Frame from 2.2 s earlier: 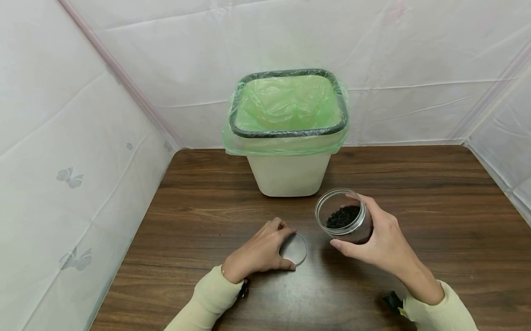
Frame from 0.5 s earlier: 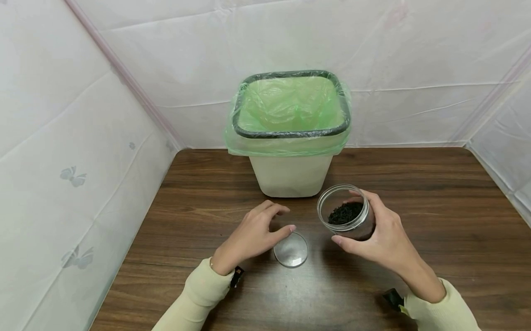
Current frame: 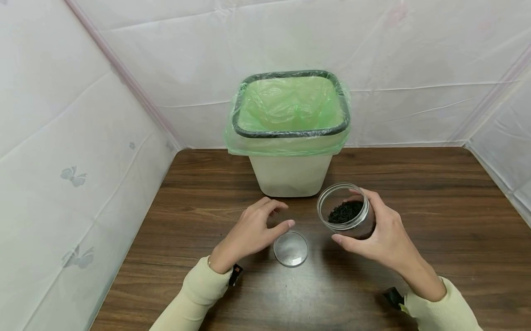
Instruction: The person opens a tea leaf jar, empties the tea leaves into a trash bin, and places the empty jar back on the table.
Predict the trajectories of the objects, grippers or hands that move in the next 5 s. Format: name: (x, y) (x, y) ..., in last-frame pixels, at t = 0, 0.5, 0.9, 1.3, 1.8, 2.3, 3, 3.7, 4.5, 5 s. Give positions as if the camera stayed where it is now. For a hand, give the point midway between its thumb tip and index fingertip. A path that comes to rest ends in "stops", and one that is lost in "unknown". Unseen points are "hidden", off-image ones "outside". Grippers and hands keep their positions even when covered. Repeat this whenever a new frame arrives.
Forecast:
clear plastic jar: (347, 213) (348, 212) (348, 211) (348, 210) (348, 209) (350, 206) (358, 198) (363, 191) (365, 187) (367, 184)
left hand: (285, 217) (282, 212) (281, 208) (278, 206) (275, 201) (270, 194) (264, 187) (253, 173) (247, 164) (241, 157)
right hand: (337, 214) (338, 214) (339, 212) (340, 210) (341, 210) (345, 208) (349, 201) (352, 194) (355, 189) (357, 186)

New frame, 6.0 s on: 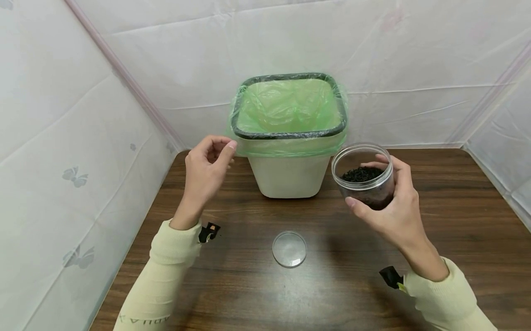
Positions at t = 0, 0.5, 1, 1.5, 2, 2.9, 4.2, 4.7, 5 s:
clear plastic jar: (364, 177) (367, 172) (368, 168) (371, 161) (371, 157) (372, 144) (373, 127) (372, 119) (370, 112)
left hand: (226, 144) (220, 136) (218, 129) (219, 120) (218, 113) (220, 103) (230, 100) stops
right hand: (358, 180) (359, 174) (362, 169) (363, 163) (364, 159) (366, 144) (366, 123) (367, 114) (365, 111)

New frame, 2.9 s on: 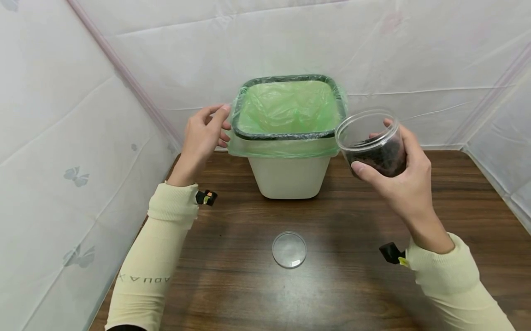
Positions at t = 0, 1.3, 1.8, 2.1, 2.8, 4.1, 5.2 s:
clear plastic jar: (372, 145) (372, 128) (371, 120) (369, 114) (365, 105) (355, 94) (336, 87)
left hand: (221, 104) (231, 101) stops
right hand: (365, 145) (366, 124) (366, 115) (365, 112) (364, 102) (353, 90) (338, 80)

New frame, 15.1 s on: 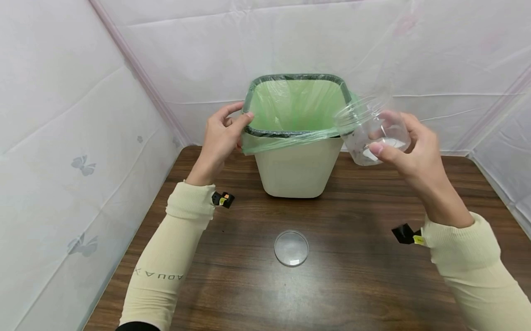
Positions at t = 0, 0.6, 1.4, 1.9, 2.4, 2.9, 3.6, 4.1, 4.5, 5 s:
clear plastic jar: (374, 131) (375, 135) (375, 154) (374, 165) (368, 173) (365, 182) (359, 195) (356, 204) (354, 209) (351, 217)
left hand: (243, 108) (242, 107) (239, 109) (241, 110) (241, 113) (240, 114) (242, 116) (245, 119) (246, 122) (248, 126)
right hand: (370, 131) (371, 137) (368, 152) (365, 163) (361, 172) (357, 182) (353, 197) (349, 206) (348, 208) (344, 219)

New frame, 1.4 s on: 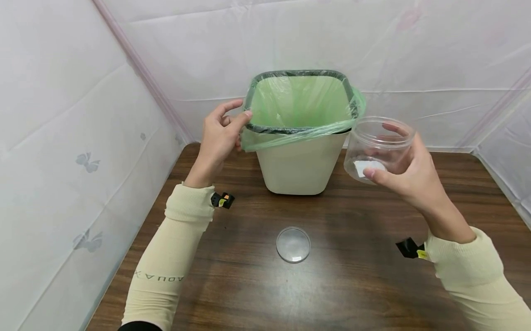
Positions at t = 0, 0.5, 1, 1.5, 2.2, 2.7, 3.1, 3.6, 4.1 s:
clear plastic jar: (378, 151) (377, 161) (371, 169) (367, 179) (362, 193) (359, 201) (356, 206) (353, 215) (351, 220)
left hand: (240, 106) (243, 107) (243, 110) (241, 110) (243, 113) (247, 116) (247, 119) (249, 123) (251, 123)
right hand: (371, 148) (368, 160) (364, 168) (360, 179) (356, 195) (351, 203) (351, 206) (346, 216) (344, 222)

